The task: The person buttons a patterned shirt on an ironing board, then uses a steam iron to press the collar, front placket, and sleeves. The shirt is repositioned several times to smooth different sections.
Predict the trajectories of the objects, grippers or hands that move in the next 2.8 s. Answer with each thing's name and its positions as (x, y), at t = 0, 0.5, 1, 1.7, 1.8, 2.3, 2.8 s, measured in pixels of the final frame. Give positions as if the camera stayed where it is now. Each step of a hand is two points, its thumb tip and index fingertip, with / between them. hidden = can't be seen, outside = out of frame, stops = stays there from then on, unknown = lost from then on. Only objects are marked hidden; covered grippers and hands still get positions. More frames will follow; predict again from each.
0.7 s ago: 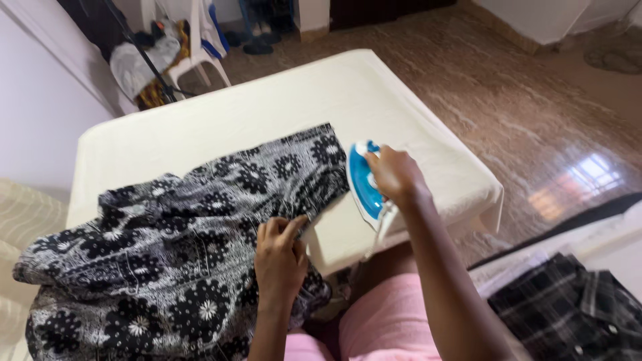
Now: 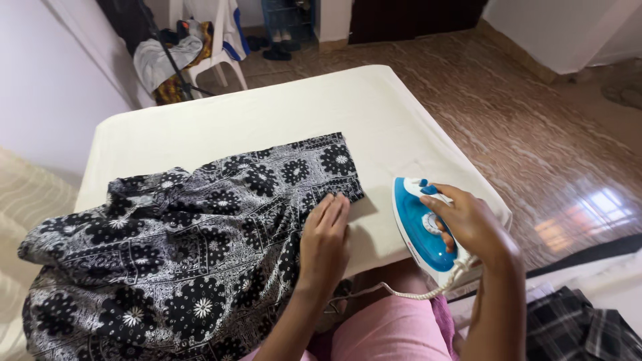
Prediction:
blue and white steam iron: (429, 227) (423, 225) (341, 214) (406, 244) (418, 251) (447, 153) (458, 158)
left hand: (346, 221)/(347, 207) (354, 214)/(349, 191) (307, 233)/(290, 209) (314, 240)/(295, 216) (315, 241)/(300, 218) stops
right hand: (421, 198)/(429, 189) (415, 205)/(418, 188) (331, 188)/(336, 175) (398, 217)/(407, 206) (409, 222)/(417, 205) (453, 168)/(478, 142) (437, 190)/(487, 166)

